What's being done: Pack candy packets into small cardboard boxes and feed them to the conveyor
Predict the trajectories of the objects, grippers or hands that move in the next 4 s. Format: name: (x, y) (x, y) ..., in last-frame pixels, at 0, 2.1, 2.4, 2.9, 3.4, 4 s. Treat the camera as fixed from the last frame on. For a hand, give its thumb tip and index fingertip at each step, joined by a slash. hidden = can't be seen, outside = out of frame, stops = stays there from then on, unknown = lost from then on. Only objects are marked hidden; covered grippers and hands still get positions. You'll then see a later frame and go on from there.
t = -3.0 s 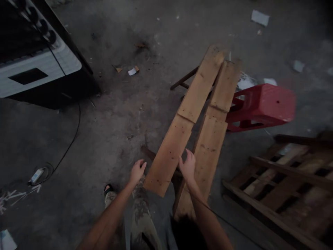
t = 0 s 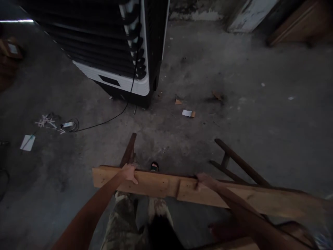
long wooden bench: (180, 187) outside outside outside outside (31, 47)
left hand: (137, 184)/(135, 172) outside outside outside outside (20, 56)/(19, 59)
right hand: (198, 190)/(196, 181) outside outside outside outside (29, 37)/(27, 39)

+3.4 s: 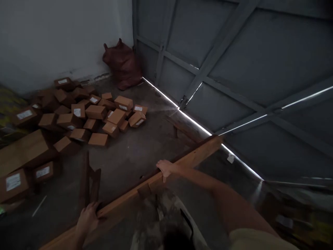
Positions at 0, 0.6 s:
long wooden bench: (145, 188) (151, 142)
left hand: (102, 216)/(102, 202) (137, 159)/(132, 157)
right hand: (164, 184)/(158, 169) (159, 136)/(154, 133)

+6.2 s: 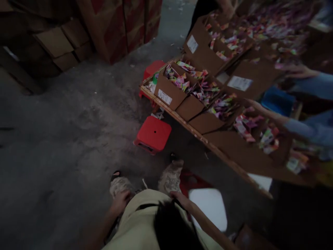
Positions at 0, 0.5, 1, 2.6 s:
bright red plastic stool: (153, 134) (153, 134) (153, 134) (166, 174)

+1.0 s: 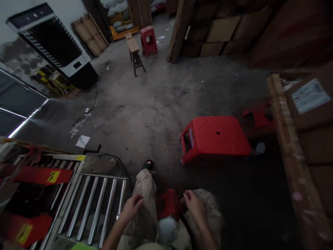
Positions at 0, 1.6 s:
bright red plastic stool: (214, 138) (176, 166)
left hand: (143, 200)/(143, 201) (172, 217)/(172, 215)
right hand: (184, 194)/(184, 195) (169, 185)/(169, 191)

